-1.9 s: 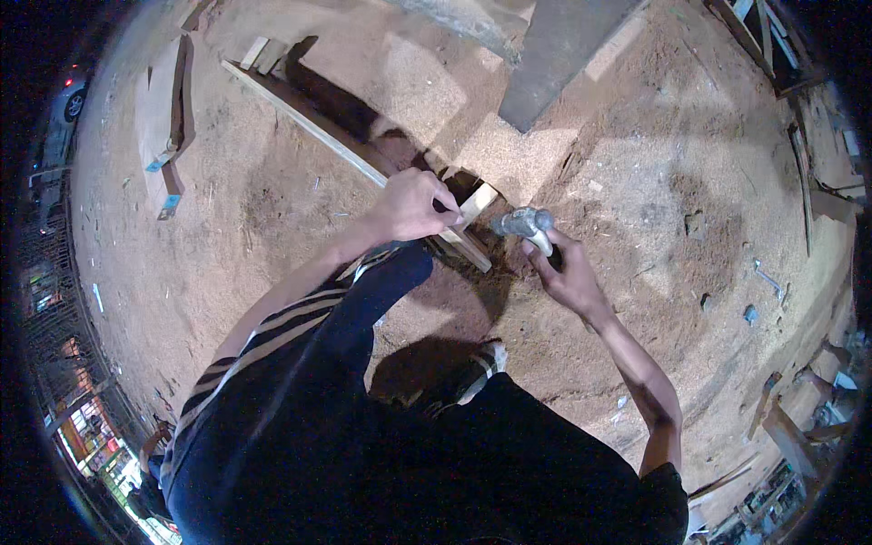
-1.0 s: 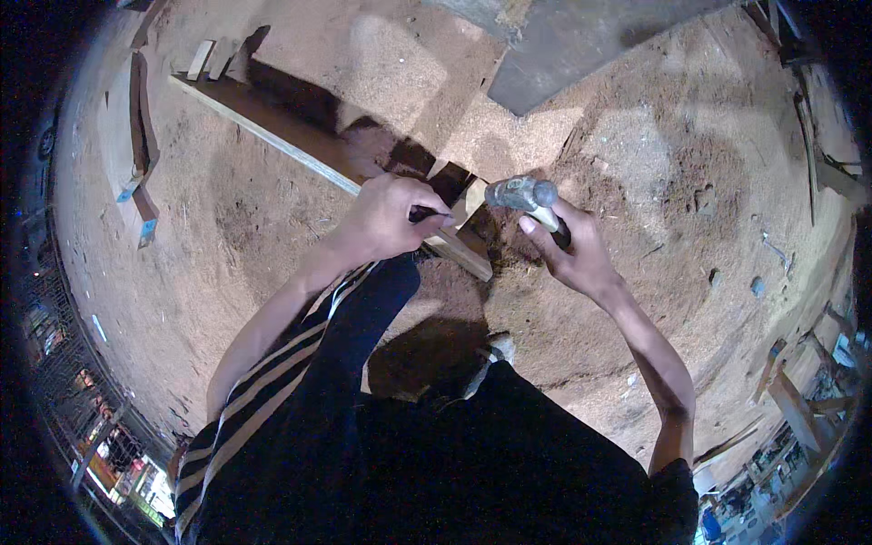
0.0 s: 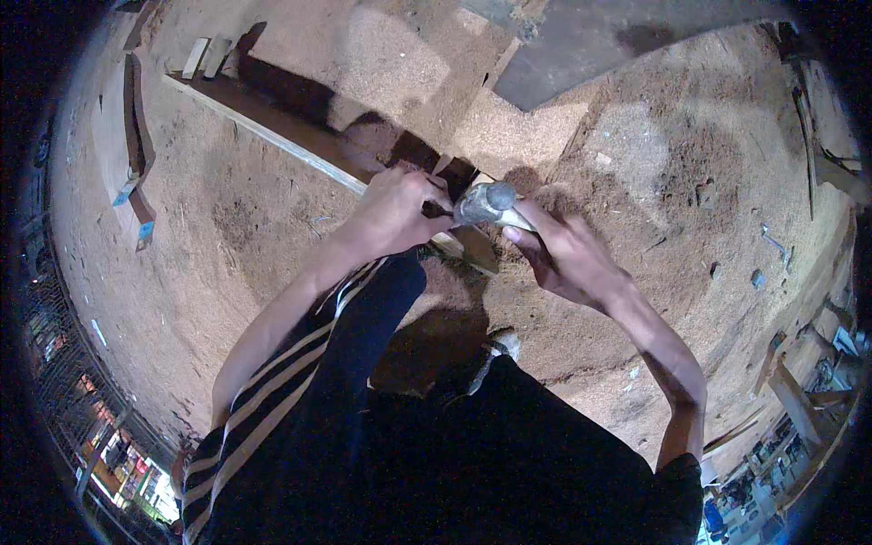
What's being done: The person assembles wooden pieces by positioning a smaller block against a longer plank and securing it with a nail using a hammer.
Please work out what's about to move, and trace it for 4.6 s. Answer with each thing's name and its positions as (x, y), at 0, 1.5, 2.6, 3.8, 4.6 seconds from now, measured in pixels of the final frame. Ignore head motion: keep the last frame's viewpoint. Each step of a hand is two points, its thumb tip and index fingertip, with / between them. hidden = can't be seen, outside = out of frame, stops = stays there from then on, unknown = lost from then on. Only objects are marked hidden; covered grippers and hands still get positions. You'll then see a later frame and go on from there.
ball-peen hammer: (499, 211) (501, 212) (525, 204) (532, 195) (522, 205)
left hand: (446, 223)/(446, 210) (443, 223)/(442, 210) (446, 221)/(446, 210) (466, 232)/(439, 202) (437, 224)/(431, 208)
right hand: (513, 238)/(507, 213) (513, 241)/(512, 210) (531, 230)/(529, 200) (536, 218)/(538, 203) (527, 229)/(525, 204)

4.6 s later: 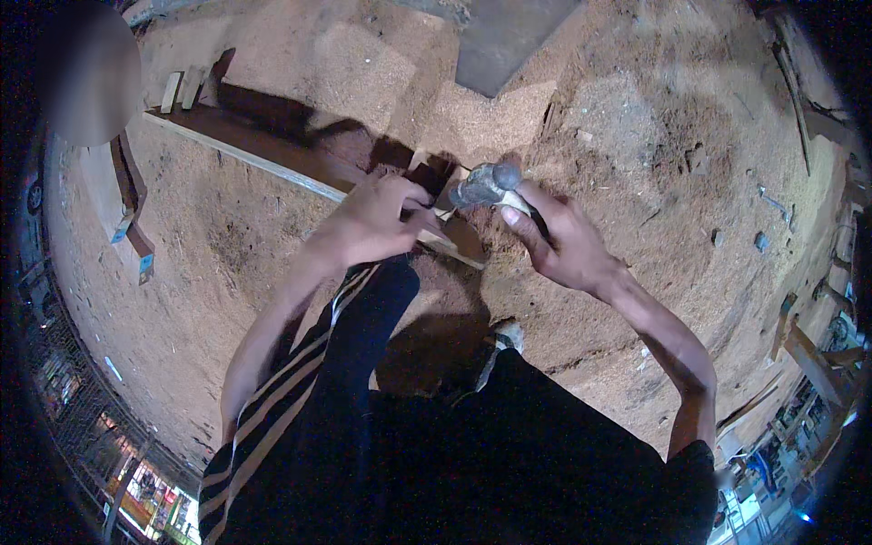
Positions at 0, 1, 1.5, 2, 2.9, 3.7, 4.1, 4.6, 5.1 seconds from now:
ball-peen hammer: (500, 192) (519, 199) (490, 193) (483, 198) (482, 193) (480, 194) (480, 192) (512, 216) (486, 245)
left hand: (420, 223)/(413, 208) (432, 192)/(429, 188) (424, 211)/(418, 203) (424, 210)/(417, 197) (411, 218)/(392, 198) (415, 245)/(440, 221) (409, 232)/(434, 217) (407, 229)/(427, 221) (406, 224)/(429, 222)
right hand: (507, 216)/(504, 191) (485, 226)/(501, 219) (461, 220)/(462, 209) (453, 221)/(449, 213) (446, 220)/(449, 219) (445, 228)/(454, 226) (442, 231)/(457, 227) (512, 231)/(507, 208) (503, 264)/(490, 223)

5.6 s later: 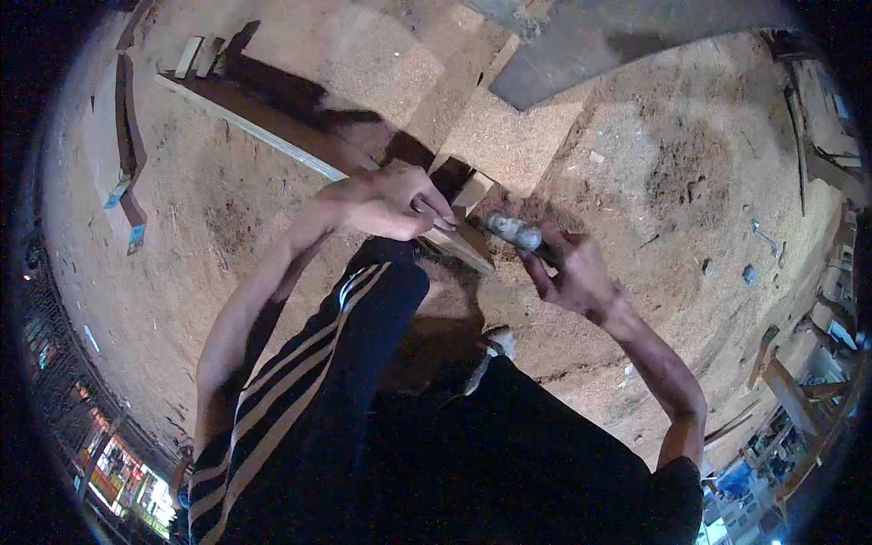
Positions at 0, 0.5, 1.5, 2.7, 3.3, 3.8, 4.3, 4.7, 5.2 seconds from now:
ball-peen hammer: (525, 237) (518, 222) (518, 256) (528, 228) (506, 217) (507, 240) (491, 229) (491, 226) (505, 231)
left hand: (419, 223)/(441, 220) (420, 222)/(443, 217) (420, 221)/(438, 218) (454, 228)/(445, 214) (446, 223)/(440, 215) (440, 222)/(432, 217) (430, 218)/(426, 212) (442, 212)/(442, 208) (431, 171)/(426, 179)
right hand: (528, 256)/(527, 227) (526, 245)/(524, 222) (523, 273)/(520, 240) (527, 243)/(529, 223) (512, 242)/(511, 209) (514, 252)/(509, 223) (498, 242)/(494, 215) (496, 242)/(495, 216) (506, 244)/(507, 228)

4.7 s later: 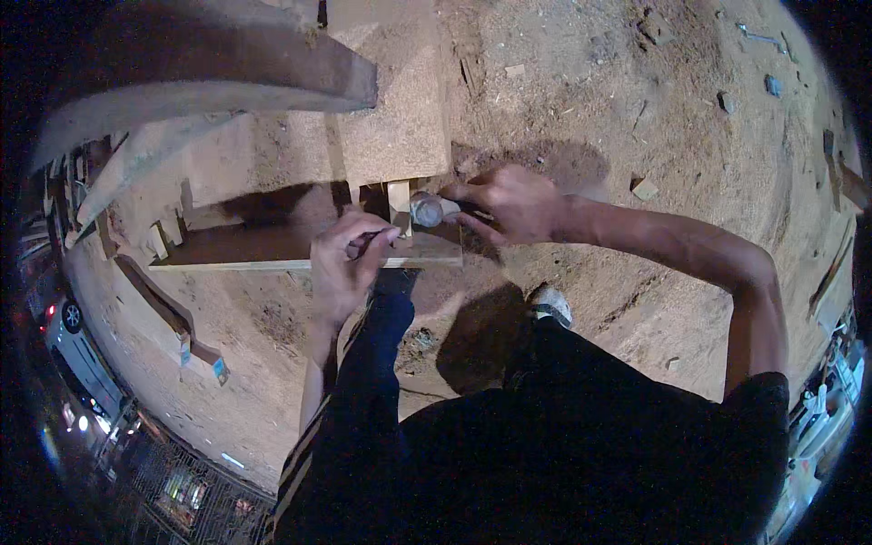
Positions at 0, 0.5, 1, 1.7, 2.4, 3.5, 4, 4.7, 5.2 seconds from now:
ball-peen hammer: (451, 210) (469, 205) (473, 198) (463, 206) (463, 196) (486, 211) (471, 191) (448, 204) (441, 229)
long wooden plank: (293, 248) (293, 248) (293, 248) (293, 248) (293, 248) (293, 248) (293, 248) (277, 237) (278, 237)
left hand: (392, 232)/(390, 228) (354, 210)/(362, 215) (369, 209)/(360, 210) (361, 203)/(354, 214) (357, 205)/(351, 215) (363, 205)/(354, 214) (356, 196)/(349, 200) (335, 222)/(329, 215) (331, 203)/(326, 201)
right hand: (465, 222)/(450, 198) (476, 217)/(470, 200) (487, 211)/(472, 191) (489, 224)/(479, 201) (496, 213)/(479, 197) (496, 217)/(478, 198) (487, 211)/(472, 181) (465, 228)/(449, 206) (467, 242)/(442, 219)

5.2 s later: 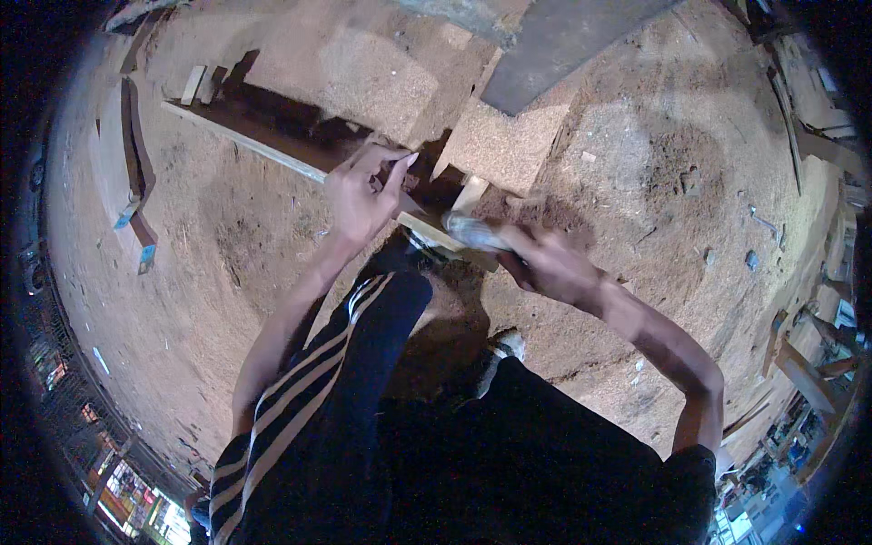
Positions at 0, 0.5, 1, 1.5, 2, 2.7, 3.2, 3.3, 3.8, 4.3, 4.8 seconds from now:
ball-peen hammer: (486, 237) (503, 220) (484, 238) (509, 210) (549, 261) (532, 323) (430, 330) (432, 344) (453, 341) (442, 366) (443, 368)
long wooden plank: (315, 158) (319, 163) (321, 164) (315, 166) (319, 161) (311, 200) (314, 198) stops
small wooden block: (467, 196) (477, 186) (471, 198) (464, 199) (471, 207) (422, 267) (432, 267) (434, 270) (433, 266) stops
left hand: (406, 160)/(403, 155) (426, 166)/(420, 161) (423, 159)/(419, 152) (421, 159)/(414, 159) (404, 160)/(394, 162) (361, 201)/(354, 198) (372, 196)/(364, 194) (377, 200)/(368, 197) stops
right hand: (500, 259)/(493, 230) (510, 250)/(507, 221) (511, 265)/(501, 235) (515, 238)/(513, 209) (544, 274)/(543, 257) (523, 337)/(529, 318) (453, 353)/(434, 320) (459, 363)/(440, 331) (472, 353)/(453, 323) (455, 370)/(442, 344) (450, 363)/(439, 337)

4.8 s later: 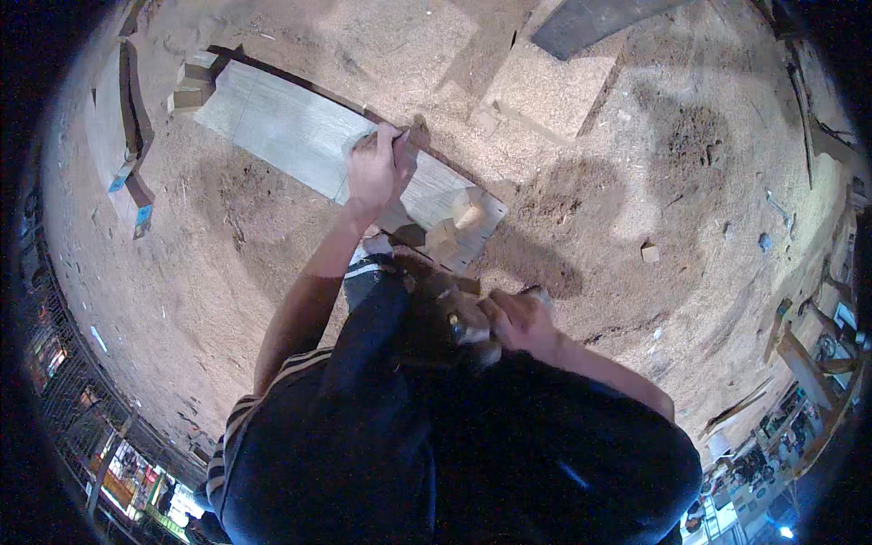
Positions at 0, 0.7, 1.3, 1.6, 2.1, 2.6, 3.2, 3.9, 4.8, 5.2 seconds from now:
ball-peen hammer: (474, 324) (474, 306) (474, 268) (465, 267) (479, 288) (484, 288) (500, 277) (514, 282) (487, 264) (485, 264)
left hand: (402, 145)/(394, 137) (395, 139)/(386, 139) (392, 229)/(388, 230) (389, 231)/(385, 229) (401, 225)/(395, 227) (377, 219)/(379, 238) (413, 228)/(397, 192) (462, 230)/(451, 212) (440, 241)/(439, 208) (442, 244)/(443, 213)
right hand: (480, 319)/(472, 290) (479, 319)/(475, 279) (468, 279)/(470, 255) (463, 277)/(463, 253) (480, 298)/(484, 275) (487, 298)/(490, 273) (500, 295)/(503, 269) (506, 290)/(513, 276) (494, 283)/(495, 245) (496, 281)/(494, 236)

